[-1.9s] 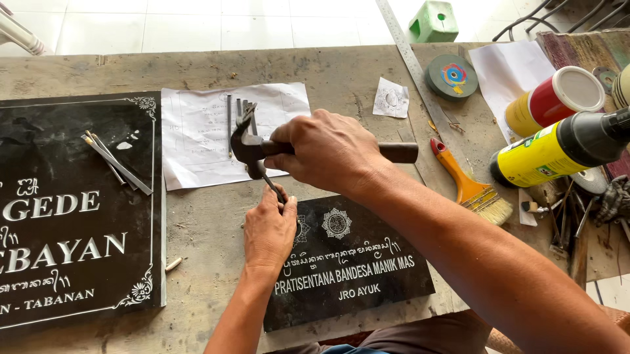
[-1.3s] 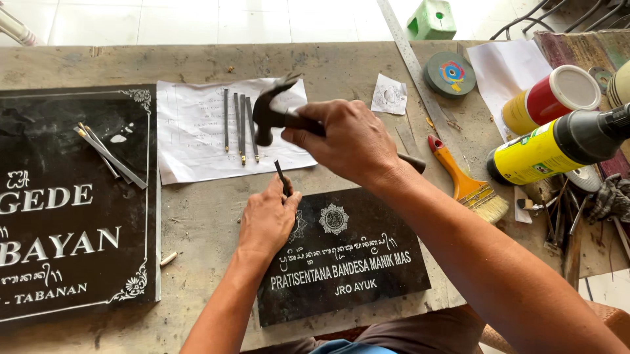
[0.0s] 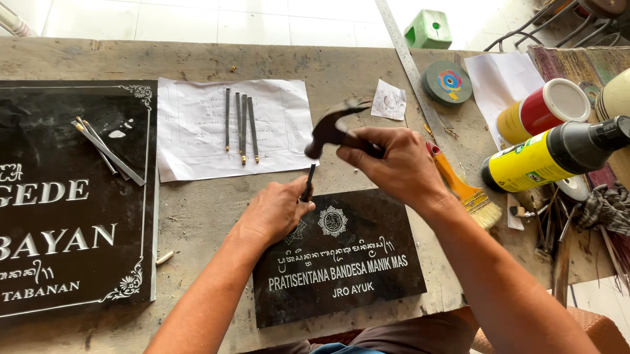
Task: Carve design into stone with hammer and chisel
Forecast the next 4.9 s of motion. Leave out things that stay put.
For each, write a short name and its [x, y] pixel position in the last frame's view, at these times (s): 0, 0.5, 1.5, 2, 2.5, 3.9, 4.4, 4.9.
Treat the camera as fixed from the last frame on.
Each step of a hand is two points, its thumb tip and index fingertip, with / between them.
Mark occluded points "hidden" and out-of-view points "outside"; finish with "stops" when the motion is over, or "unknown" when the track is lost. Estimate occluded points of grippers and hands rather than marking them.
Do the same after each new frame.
claw hammer with dark handle: [356, 143] [377, 146] [408, 193] [414, 189] [318, 184] [322, 137] [343, 138] [366, 143]
thin steel chisel: [309, 183] [318, 185] [333, 204] [256, 161] [264, 196] [294, 183] [301, 180] [313, 187]
left hand: [313, 203]/[306, 201] [319, 209]/[311, 204] [321, 228]/[326, 216] [283, 176]/[275, 168] [281, 204]/[281, 197] [300, 201]/[306, 196] [305, 204]/[310, 201] [307, 209]/[313, 209]
right hand: [342, 150]/[345, 144] [361, 156]/[365, 149] [386, 204]/[390, 194] [402, 199]/[404, 191] [304, 193]/[301, 180] [305, 151]/[305, 139] [327, 143]/[330, 135] [351, 154]/[355, 147]

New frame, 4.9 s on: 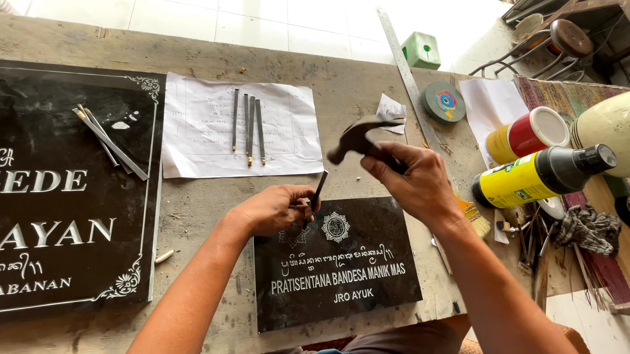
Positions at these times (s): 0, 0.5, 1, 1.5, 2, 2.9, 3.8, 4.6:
claw hammer with dark handle: [380, 153] [387, 167] [394, 188] [418, 209] [416, 215] [382, 153] [362, 144] [369, 148]
thin steel chisel: [318, 193] [324, 199] [297, 193] [350, 193] [293, 182] [313, 184] [303, 183] [303, 185]
left hand: [311, 215]/[317, 215] [315, 216]/[320, 220] [317, 209]/[299, 201] [338, 201]/[348, 200] [295, 206]/[290, 193] [307, 206]/[304, 201] [301, 206]/[296, 203] [301, 206]/[294, 202]
right hand: [366, 163]/[368, 156] [375, 178]/[377, 173] [382, 196]/[383, 193] [408, 213]/[405, 206] [407, 220]/[404, 214] [367, 157]/[369, 151] [350, 149]/[351, 145] [353, 155]/[356, 148]

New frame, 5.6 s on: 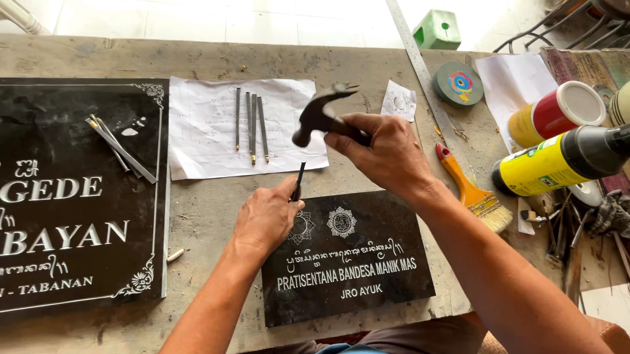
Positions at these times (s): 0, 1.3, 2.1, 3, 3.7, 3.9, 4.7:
claw hammer with dark handle: [345, 129] [309, 142] [293, 144] [320, 140] [354, 126] [344, 127] [315, 129]
thin steel chisel: [298, 182] [279, 187] [273, 193] [261, 179] [304, 180] [302, 178] [287, 184]
left hand: [300, 203]/[295, 200] [292, 203]/[286, 205] [285, 204]/[281, 208] [288, 194]/[277, 190] [305, 204]/[301, 200] [307, 199]/[302, 196] [301, 202]/[295, 201]
right hand: [331, 139]/[332, 132] [293, 153]/[291, 145] [276, 157]/[275, 148] [303, 152]/[302, 136] [340, 135]/[342, 126] [331, 136]/[330, 131] [296, 138]/[298, 126]

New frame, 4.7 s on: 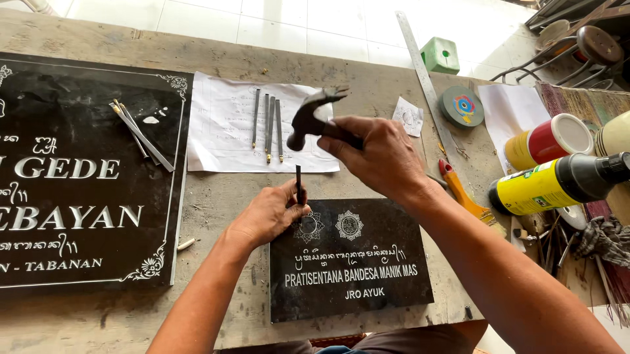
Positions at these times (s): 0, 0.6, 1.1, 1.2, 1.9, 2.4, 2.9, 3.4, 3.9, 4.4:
claw hammer with dark handle: [341, 135] [325, 146] [315, 153] [313, 158] [299, 179] [289, 201] [292, 205] [284, 215] [283, 222] [281, 230]
thin steel chisel: [299, 187] [292, 189] [287, 199] [285, 197] [276, 216] [280, 237] [282, 238] hidden hidden hidden
left hand: [311, 206]/[305, 204] [309, 209]/[300, 207] [307, 212]/[297, 213] [308, 214]/[298, 215] [300, 226]/[291, 221] [298, 233]/[286, 208] [292, 233]/[287, 225] [288, 241]/[287, 238] [288, 244]/[286, 247] [295, 245]/[291, 253]
right hand: [323, 142]/[324, 132] [310, 156]/[308, 145] [300, 160]/[297, 148] [299, 165]/[294, 160] [278, 175]/[282, 184] [268, 215]/[288, 206] [270, 218]/[292, 210] [266, 223]/[278, 214] [272, 232]/[267, 217] [273, 239]/[256, 217]

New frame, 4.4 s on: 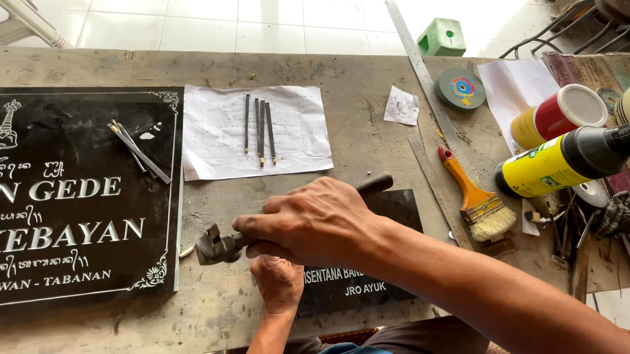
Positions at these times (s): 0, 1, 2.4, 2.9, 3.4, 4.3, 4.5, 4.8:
claw hammer with dark handle: [262, 232] [315, 140] [259, 178] [316, 185] [291, 207] [267, 226] [274, 233] [273, 236]
thin steel chisel: hidden [278, 195] hidden hidden [266, 236] hidden hidden hidden
left hand: [295, 244]/[290, 253] [292, 206]/[288, 207] [275, 234]/[274, 227] [358, 296]/[367, 271] [285, 231]/[275, 220] [286, 247]/[280, 250] [287, 250]/[282, 252] [287, 245]/[280, 248]
right hand: [254, 242]/[237, 221] [294, 149]/[293, 133] [237, 193]/[258, 182] [294, 199]/[296, 171] [275, 218]/[268, 192] [275, 212]/[290, 227] [276, 225]/[295, 232] [269, 229]/[271, 229]

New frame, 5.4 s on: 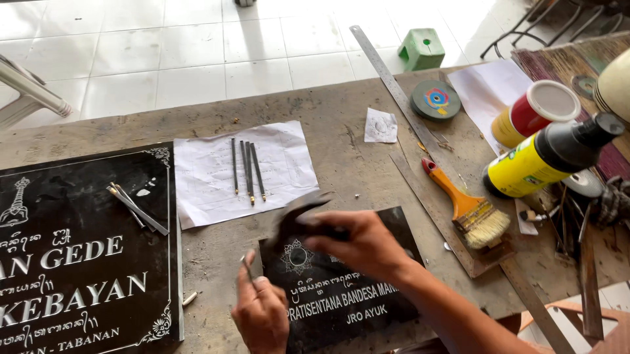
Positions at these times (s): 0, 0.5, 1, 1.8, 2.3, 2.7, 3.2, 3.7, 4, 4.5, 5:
claw hammer with dark handle: [320, 230] [357, 214] [333, 221] [252, 252] [252, 257] [257, 263] [256, 242] [303, 229] [337, 226] [260, 251] [258, 237]
thin steel chisel: [250, 272] [226, 264] [264, 267] hidden hidden hidden hidden [234, 247] [264, 249] hidden hidden
left hand: [255, 278]/[248, 251] [241, 263]/[248, 248] [283, 255]/[275, 260] [284, 264]/[275, 260] [285, 268]/[281, 269] [285, 268]/[274, 266] [275, 264]/[274, 279] [260, 241]/[252, 243] [282, 246]/[275, 244] [281, 262]/[281, 269] [280, 257]/[276, 255]
right hand: [308, 246]/[301, 226] [349, 219]/[355, 228] [324, 230]/[334, 234] [237, 272]/[232, 249] [236, 275]/[234, 254] [247, 266]/[264, 263] [241, 248]/[257, 245] [283, 244]/[298, 234] [320, 241]/[318, 220] [243, 266]/[259, 252] [238, 250]/[256, 243]

